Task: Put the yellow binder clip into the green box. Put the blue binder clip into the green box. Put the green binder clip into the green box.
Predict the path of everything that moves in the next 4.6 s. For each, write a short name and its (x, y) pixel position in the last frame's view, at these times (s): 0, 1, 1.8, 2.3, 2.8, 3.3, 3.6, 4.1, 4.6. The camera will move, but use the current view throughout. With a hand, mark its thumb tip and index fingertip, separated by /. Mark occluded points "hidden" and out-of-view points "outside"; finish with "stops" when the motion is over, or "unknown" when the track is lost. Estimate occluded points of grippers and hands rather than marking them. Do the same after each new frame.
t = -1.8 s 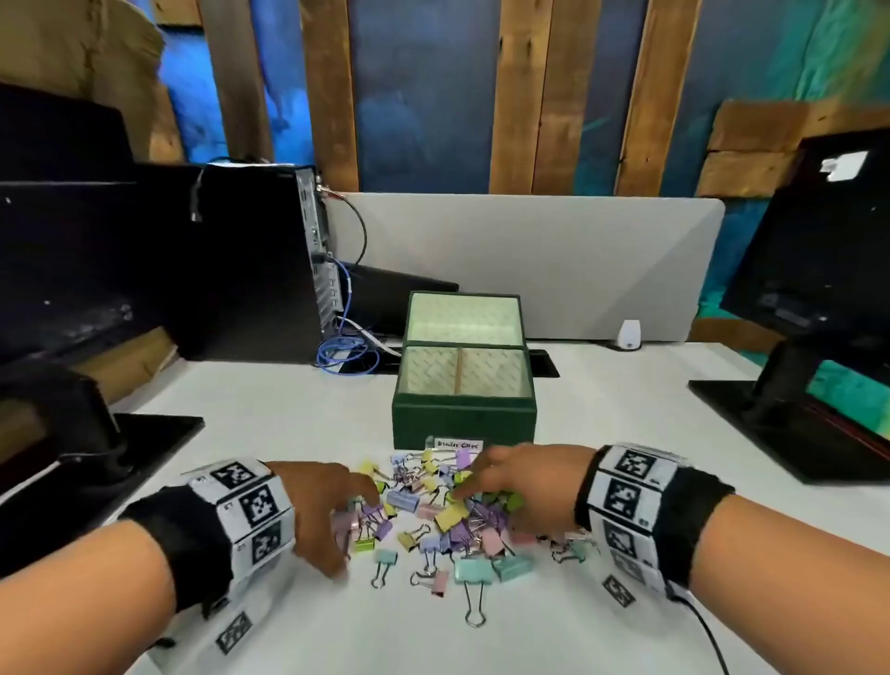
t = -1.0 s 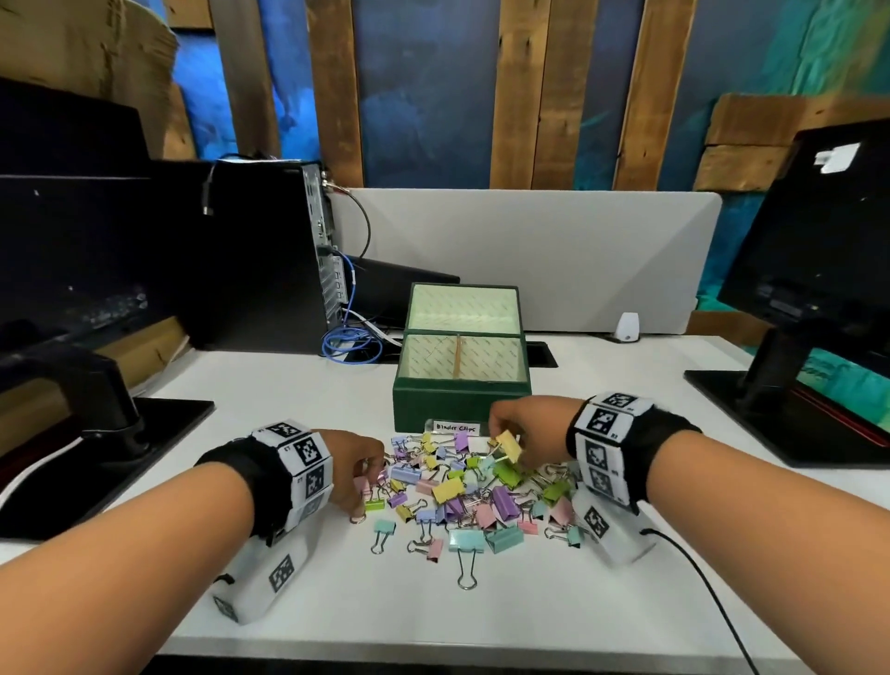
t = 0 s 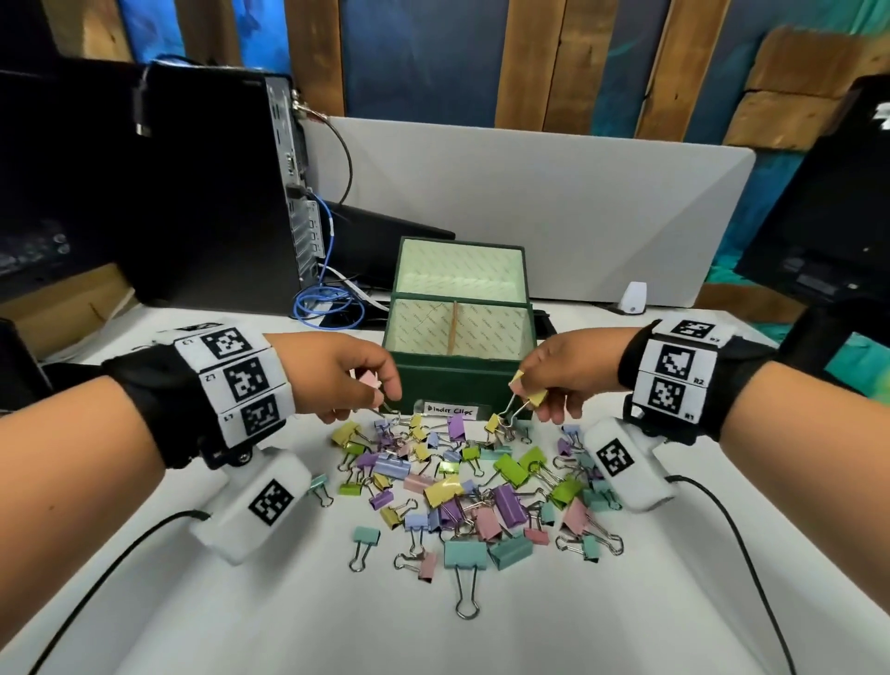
small pink binder clip: (369, 380) (402, 292) hidden hidden hidden hidden hidden hidden hidden
small blue binder clip: hidden hidden hidden hidden (395, 381) (404, 305) hidden hidden hidden
left hand: (388, 394)/(403, 397) (419, 318)/(414, 283) (391, 494)/(419, 463) (400, 468)/(403, 460) (388, 372)/(400, 376) (412, 309)/(413, 303) (425, 346)/(433, 311) (403, 463)/(423, 415) (392, 460)/(392, 445)
right hand: (508, 390)/(529, 403) (476, 332)/(454, 308) (477, 462)/(451, 426) (505, 464)/(452, 431) (494, 447)/(464, 424) (482, 458)/(465, 431) (479, 468)/(457, 438) (477, 479)/(464, 453) (485, 464)/(469, 463)

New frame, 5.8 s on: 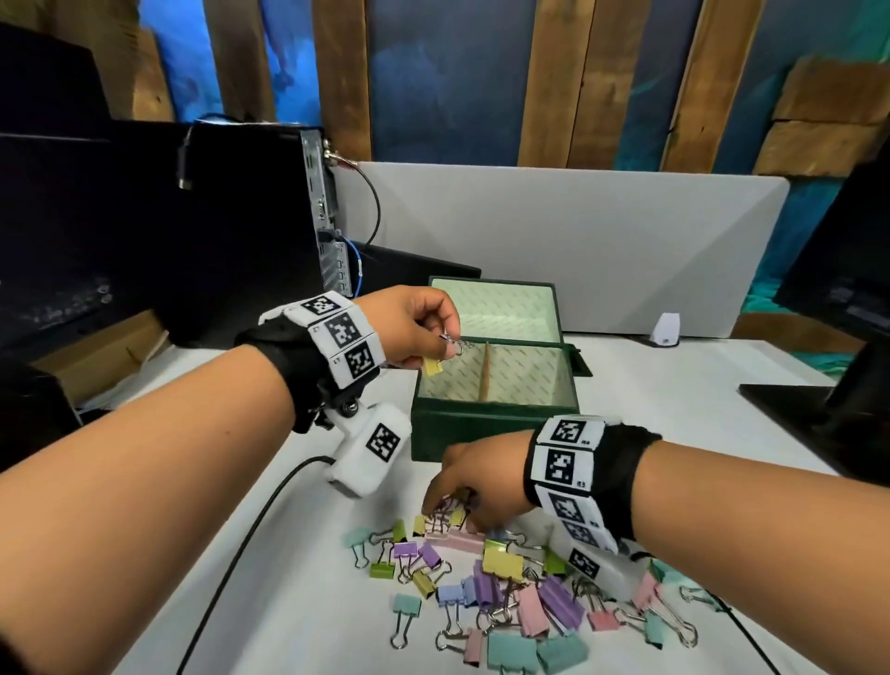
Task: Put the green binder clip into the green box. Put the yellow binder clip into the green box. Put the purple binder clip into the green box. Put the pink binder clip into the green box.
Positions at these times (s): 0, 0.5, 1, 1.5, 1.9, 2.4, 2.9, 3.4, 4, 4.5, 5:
small yellow binder clip: (432, 366) (482, 352) hidden hidden hidden hidden hidden hidden hidden hidden hidden
small purple and green binder clips: hidden hidden hidden hidden (417, 527) (414, 513) (448, 353) (522, 373) hidden hidden hidden
small purple binder clip: hidden hidden hidden hidden hidden hidden hidden hidden (492, 503) (519, 448) hidden
left hand: (455, 354)/(455, 338) (497, 336)/(509, 318) (438, 388)/(461, 359) (411, 565)/(445, 523) (422, 561)/(434, 533) (425, 537)/(418, 519) (466, 367)/(452, 357) (515, 335)/(509, 318) (434, 543)/(460, 503) (435, 527)/(444, 520) (421, 524)/(436, 512)
right hand: (472, 520)/(418, 504) (475, 518)/(428, 500) (469, 524)/(447, 502) (490, 463)/(481, 457) (482, 508)/(447, 495) (522, 377)/(511, 362) (513, 528)/(453, 501) (502, 524)/(483, 513) (487, 519)/(466, 506) (516, 465)/(504, 460) (520, 425)/(512, 418)

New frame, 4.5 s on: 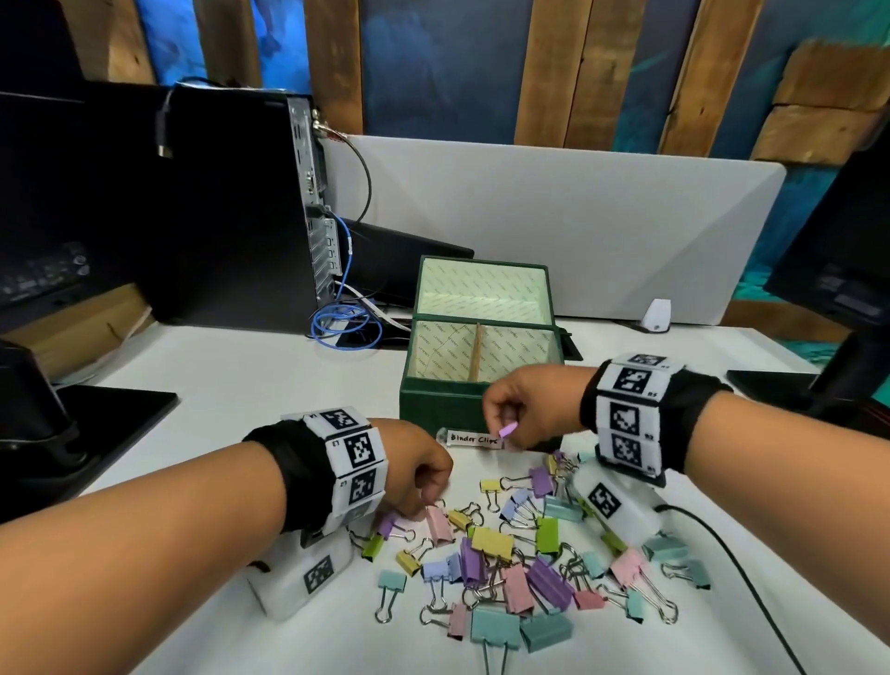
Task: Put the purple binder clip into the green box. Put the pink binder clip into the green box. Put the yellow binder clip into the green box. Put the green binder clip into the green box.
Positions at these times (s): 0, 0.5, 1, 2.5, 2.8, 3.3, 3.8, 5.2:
small pink binder clip: (422, 493) (419, 492) (456, 365) hidden hidden hidden hidden hidden
small yellow binder clip: (489, 484) (489, 484) hidden (519, 395) hidden hidden hidden hidden
small green binder clip: (371, 547) (371, 547) (371, 547) (363, 558) (366, 542) (370, 534) (501, 343) hidden
left hand: (422, 505)/(431, 499) (408, 502)/(423, 491) (462, 384)/(470, 370) (364, 578)/(404, 533) (369, 560)/(382, 535) (368, 547)/(375, 529) (500, 358)/(499, 337) (402, 608)/(447, 563)
right hand: (505, 445)/(492, 440) (510, 406)/(502, 398) (515, 517)/(469, 497) (511, 418)/(500, 414) (525, 358)/(513, 337) (538, 475)/(520, 482) (541, 519)/(514, 503) (479, 526)/(439, 510)

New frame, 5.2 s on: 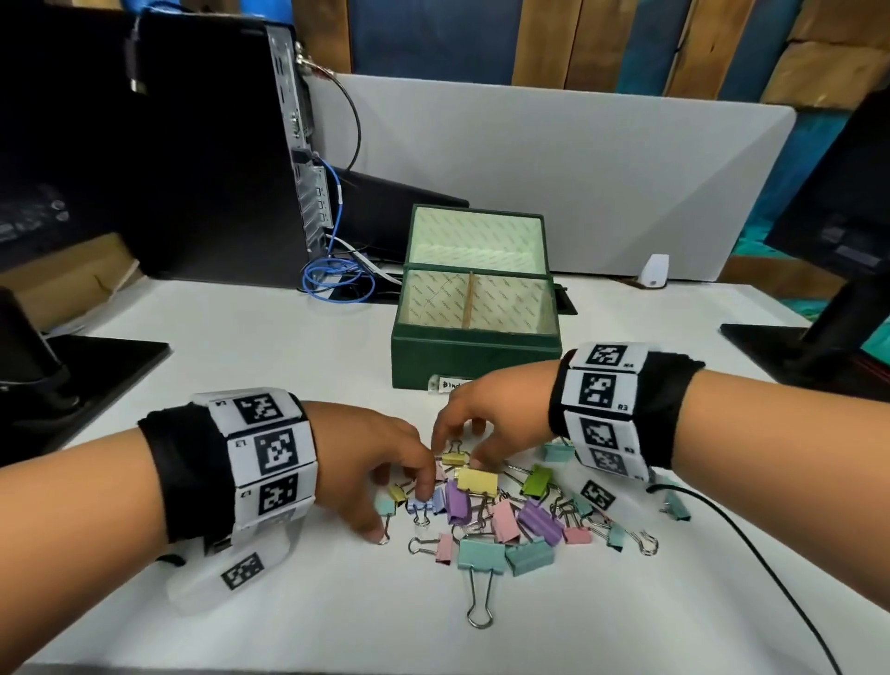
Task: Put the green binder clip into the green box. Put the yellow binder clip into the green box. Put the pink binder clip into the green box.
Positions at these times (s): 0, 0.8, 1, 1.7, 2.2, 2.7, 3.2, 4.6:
small yellow binder clip: (398, 493) (385, 469) (386, 469) hidden hidden hidden hidden hidden
small yellow binder clip: (455, 458) (484, 443) (499, 425) hidden hidden hidden hidden hidden
pink binder clip: (428, 467) (428, 467) (428, 467) (428, 467) (428, 467) (455, 417) (417, 362) hidden
purple binder clip: (531, 420) (531, 420) (531, 420) (531, 420) (540, 423) (525, 431) (512, 436) hidden
left hand: (393, 536)/(437, 496) (393, 490)/(408, 485) (389, 488)/(406, 485) (413, 410)/(432, 415) (535, 286)/(530, 274) (452, 444)/(484, 423) (422, 378)/(440, 362) (499, 496)/(539, 476)
right hand: (469, 463)/(430, 450) (487, 452)/(471, 440) (500, 439)/(488, 429) (539, 356)/(531, 357) (555, 435)/(517, 413) (533, 437)/(517, 425) (520, 440)/(495, 432) (574, 472)/(519, 439)

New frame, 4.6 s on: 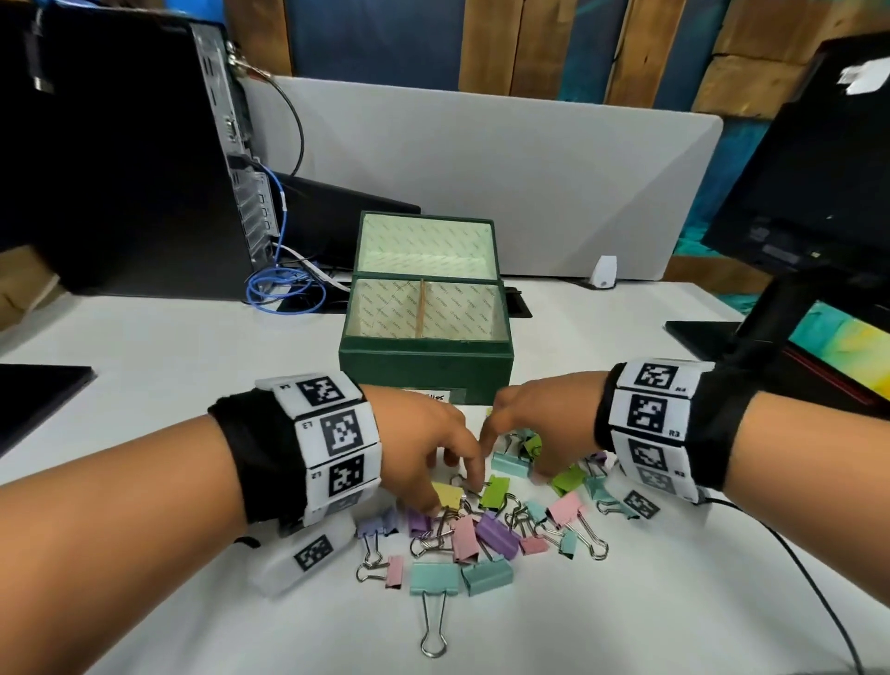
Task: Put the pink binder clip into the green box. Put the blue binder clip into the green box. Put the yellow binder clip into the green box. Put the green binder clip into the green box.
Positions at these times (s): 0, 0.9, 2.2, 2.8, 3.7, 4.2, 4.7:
large yellow binder clip: (448, 494) (412, 457) hidden hidden hidden hidden hidden
light blue binder clip: (510, 463) (416, 291) hidden hidden hidden hidden hidden
green binder clip: (495, 491) (495, 491) (491, 488) (445, 427) hidden hidden hidden
green binder clip: (567, 479) (567, 479) (551, 476) (524, 474) (468, 318) (377, 334) (377, 334)
pink binder clip: (566, 508) (566, 508) (566, 508) (541, 486) (481, 329) hidden hidden
purple binder clip: (419, 520) (419, 520) (419, 520) (419, 520) (419, 520) (419, 520) (375, 486)
left hand: (451, 511)/(492, 487) (418, 473)/(427, 458) (488, 514)/(529, 499) (444, 452)/(464, 436) (374, 366)/(393, 346) (366, 497)/(396, 461) (381, 503)/(404, 479)
right hand: (529, 478)/(474, 448) (400, 309)/(411, 285) (540, 495)/(543, 473) (527, 511)/(511, 469) (465, 353)/(453, 316) (402, 316)/(390, 286) (485, 464)/(463, 439)

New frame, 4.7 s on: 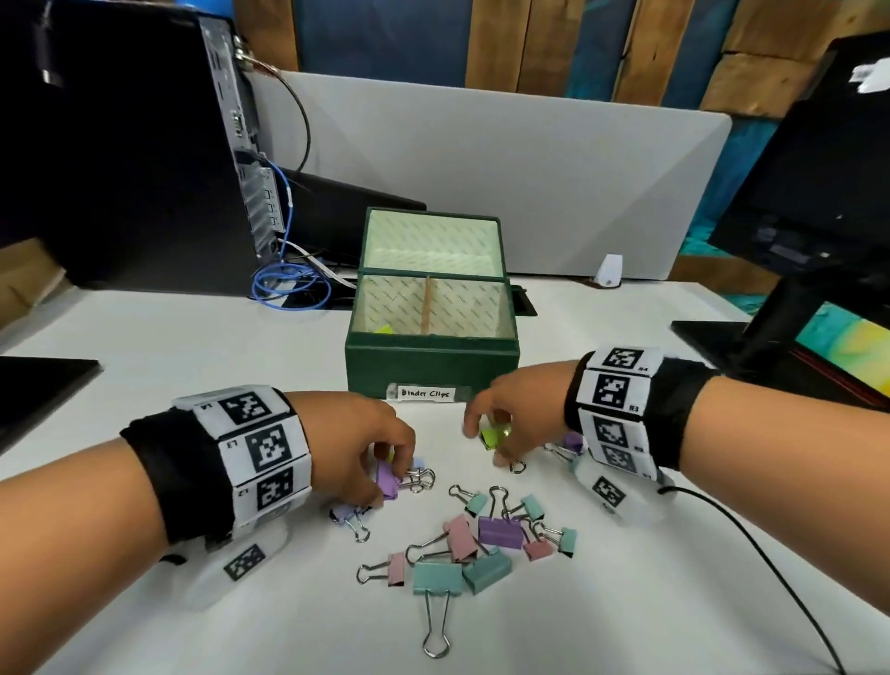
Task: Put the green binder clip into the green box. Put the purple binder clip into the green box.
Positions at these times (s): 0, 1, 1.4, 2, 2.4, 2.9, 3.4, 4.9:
green binder clip: (492, 436) (380, 328) hidden hidden hidden hidden hidden hidden
purple binder clip: (387, 480) (336, 310) (372, 276) hidden hidden hidden hidden hidden
small green binder clip: (392, 462) (392, 462) (392, 462) (392, 462) (392, 462) (392, 462) hidden (532, 455)
blue binder clip: (343, 512) (343, 512) (343, 512) (343, 512) (356, 499) (369, 486) hidden hidden
small pink binder clip: (396, 569) (396, 569) (396, 569) (396, 569) (396, 569) (397, 530) (401, 531) hidden
left hand: (388, 498)/(410, 475) (340, 324)/(352, 302) (381, 289)/(382, 265) (360, 581)/(409, 479) (402, 610)/(447, 500) (390, 521)/(426, 488) (397, 553)/(441, 508) (370, 477)/(387, 473)
right hand: (491, 461)/(469, 436) (401, 304)/(391, 277) (464, 417)/(446, 404) (469, 494)/(396, 471) (557, 564)/(467, 462) (507, 514)/(453, 453) (485, 511)/(428, 456) (529, 488)/(506, 471)

